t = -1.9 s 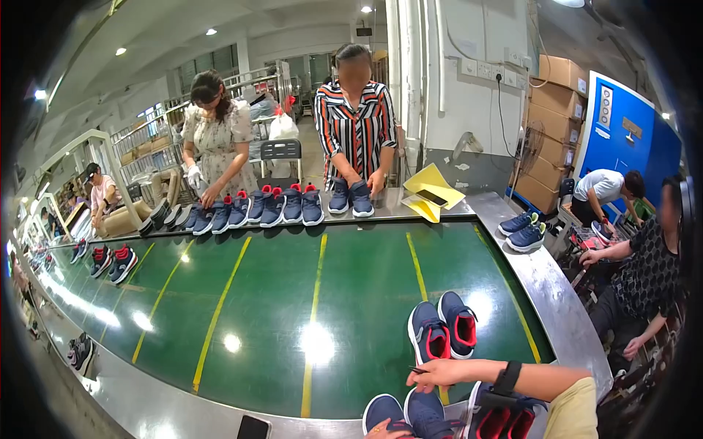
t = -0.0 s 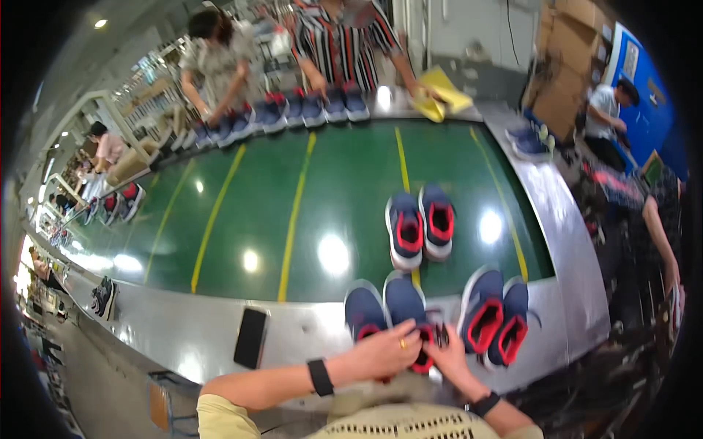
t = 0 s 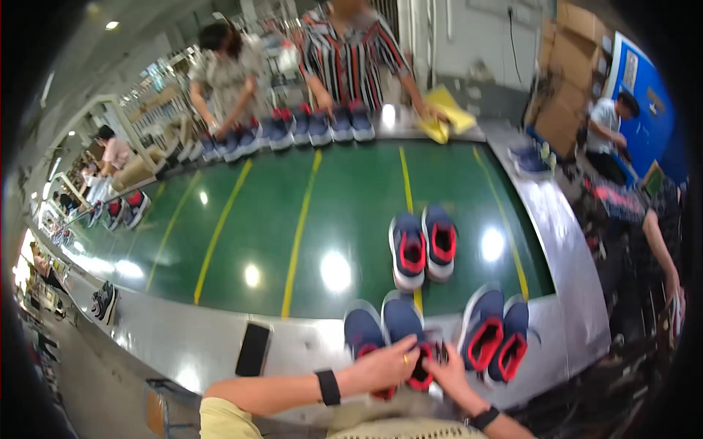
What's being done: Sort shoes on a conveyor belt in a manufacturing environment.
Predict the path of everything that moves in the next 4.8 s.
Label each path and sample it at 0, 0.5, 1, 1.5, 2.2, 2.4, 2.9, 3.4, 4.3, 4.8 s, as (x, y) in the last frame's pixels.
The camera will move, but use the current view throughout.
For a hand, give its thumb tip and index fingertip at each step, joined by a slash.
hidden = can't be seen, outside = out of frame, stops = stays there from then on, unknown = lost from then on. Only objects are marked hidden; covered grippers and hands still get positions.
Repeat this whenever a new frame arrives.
pair of navy sneakers with red lining: (386, 338) (355, 244) (321, 173) stops
pair of navy sneakers with red lining: (423, 245) (423, 245) (423, 245) (405, 241) (402, 246) (400, 245) (403, 310) (404, 331) (399, 318) (400, 315)
small black thread snips: (442, 352) hidden hidden hidden hidden hidden (463, 330) (463, 333) hidden hidden
left hand: (398, 368)/(407, 360) (343, 219)/(340, 218) (431, 278)/(427, 252) (432, 280)/(424, 266) (426, 276)/(417, 265) (422, 276)/(415, 264) (433, 337)/(422, 326) (428, 383)/(417, 374) (403, 361)/(391, 339) (403, 365)/(400, 347)
right hand: (423, 359)/(430, 346) (419, 359)/(420, 350) (423, 365)/(423, 361) (424, 356)/(422, 351) (437, 341)/(433, 335) (458, 328)/(457, 320) (459, 330)/(451, 327) (443, 335)/(446, 329) (418, 338)/(425, 334) (414, 348)/(425, 339)

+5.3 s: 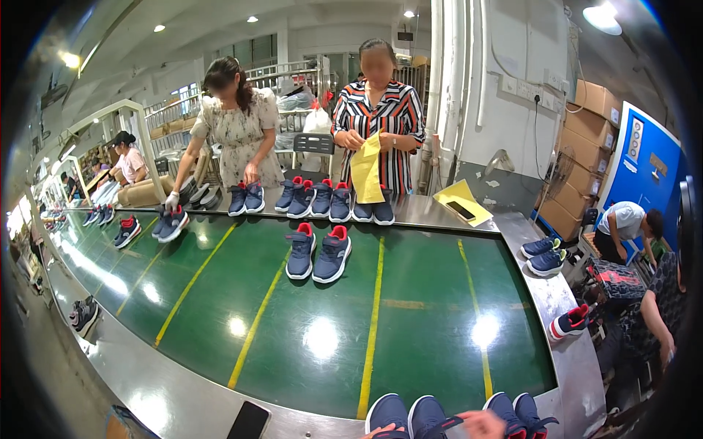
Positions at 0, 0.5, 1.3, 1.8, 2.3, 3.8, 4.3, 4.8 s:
pair of navy sneakers with red lining: (406, 418) (409, 427) (409, 414) (410, 419) (410, 435) (403, 427) (408, 431) (377, 304)
small black thread snips: hidden hidden hidden hidden hidden (438, 426) (474, 435) hidden
left hand: outside outside outside outside outside outside outside/(411, 438) (386, 280)/(380, 273)
right hand: (473, 420)/(472, 416) (627, 334)/(622, 330) (441, 434)/(443, 417) (429, 431)/(426, 425) outside/(429, 431) (430, 438)/(429, 427) outside/(460, 436) outside

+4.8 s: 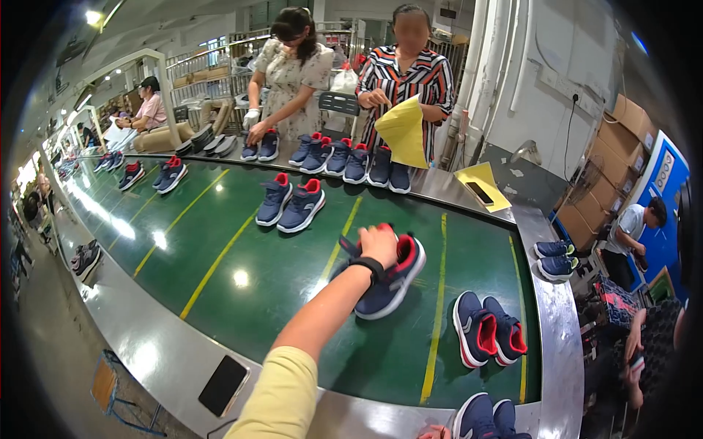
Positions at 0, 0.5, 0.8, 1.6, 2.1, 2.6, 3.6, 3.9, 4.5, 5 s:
pair of navy sneakers with red lining: (381, 274) (357, 231) stops
pair of navy sneakers with red lining: (489, 329) (489, 329) (489, 329) (471, 324) (409, 405) (404, 407) (411, 398) (412, 397) (424, 393) (424, 393)
left hand: (394, 251)/(389, 243) (504, 385)/(519, 359) (495, 370)/(506, 361) (489, 351)/(480, 340) outside/(411, 429) (403, 397)/(403, 383) (400, 430)/(399, 407) (364, 329)/(378, 315) (380, 252)/(390, 255) (405, 371)/(405, 364)
right hand: (436, 433)/(427, 435) (433, 438)/(429, 434) (431, 435)/(428, 429) (429, 424)/(427, 420) (463, 410)/(457, 403) (453, 416)/(448, 412) (429, 422)/(433, 417) (435, 424)/(440, 417) (434, 426)/(447, 416) (448, 419)/(452, 413)

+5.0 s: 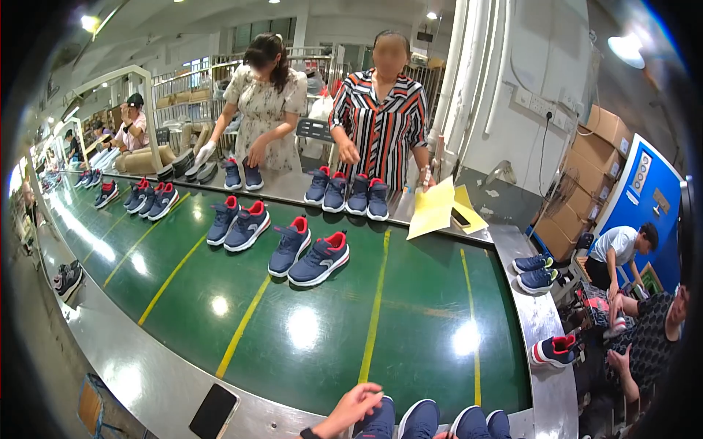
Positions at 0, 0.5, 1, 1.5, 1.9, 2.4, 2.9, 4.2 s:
pair of navy sneakers with red lining: (398, 420) (398, 420) outside outside outside outside outside (404, 259)
small black thread snips: (447, 434) (449, 429) (451, 425) (476, 414) hidden hidden hidden hidden
left hand: (380, 396)/(380, 389) outside/(380, 426) outside/(427, 424) (412, 438)/(415, 413) outside/(399, 432) (403, 422)/(396, 415) outside/(386, 432) (448, 264)/(442, 256)
right hand: outside/(435, 435) (434, 432)/(435, 427) (430, 431)/(436, 427) (466, 416)/(464, 403) outside/(443, 431) (424, 424)/(430, 419) outside/(428, 437) outside

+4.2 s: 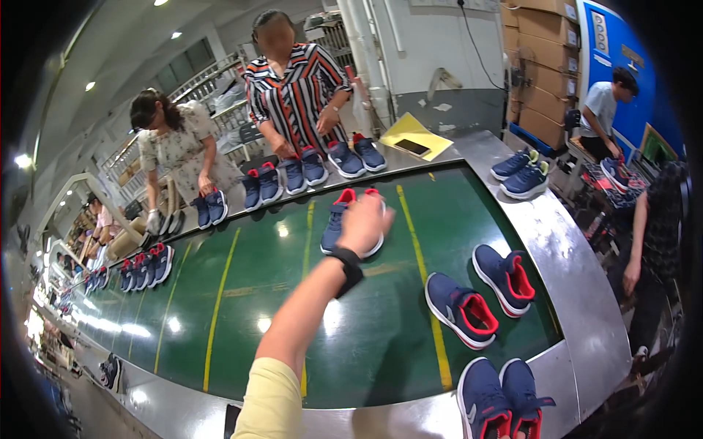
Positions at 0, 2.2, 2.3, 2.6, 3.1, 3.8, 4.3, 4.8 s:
pair of navy sneakers with red lining: (353, 223) (337, 214) stops
pair of navy sneakers with red lining: (481, 295) (376, 411) (368, 414) outside (310, 407) outside outside outside
pair of navy sneakers with red lining: (500, 401) (545, 386) (536, 399) stops
left hand: (388, 213)/(380, 207) outside outside outside/(335, 432) (367, 431)/(358, 417) (317, 420)/(314, 413) outside/(296, 432) outside/(274, 427)
right hand: outside outside/(516, 433) (479, 437)/(483, 428) (401, 430)/(410, 409) (381, 409)/(391, 396) (335, 426)/(354, 416) outside/(385, 432) outside/(387, 434)

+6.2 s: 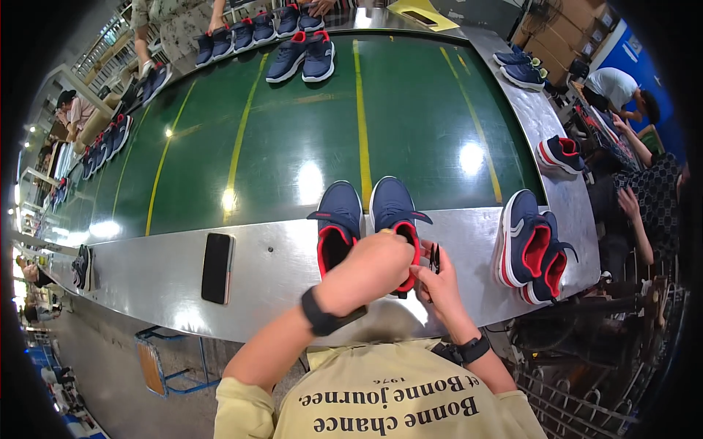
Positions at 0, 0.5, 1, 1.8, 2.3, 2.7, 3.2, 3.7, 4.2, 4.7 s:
pair of navy sneakers with red lining: (368, 233) (372, 239) (394, 225) (389, 52) stops
pair of navy sneakers with red lining: (532, 247) (532, 247) (532, 247) (532, 247) (532, 247) (535, 242) (527, 234) (499, 215) (390, 227) (383, 230)
small black thread snips: (435, 258) (437, 255) (430, 149) (407, 35) (437, 178) hidden hidden hidden hidden hidden
left hand: (398, 265)/(396, 264) (271, 354)/(267, 349) (369, 286)/(353, 233) (353, 221)/(354, 218) (353, 217)/(350, 212) (354, 205)/(352, 200) (353, 203)/(352, 199) (367, 202)/(362, 197) (369, 251)/(351, 222) (340, 257)/(340, 235)
right hand: (413, 266)/(421, 242) (417, 267)/(422, 245) (388, 292)/(390, 264) (405, 15)/(397, 20) (420, 173)/(414, 176) (506, 205)/(502, 205) (526, 261)/(540, 258) (496, 245)/(510, 241) (403, 272)/(407, 257) (432, 238)/(431, 218)

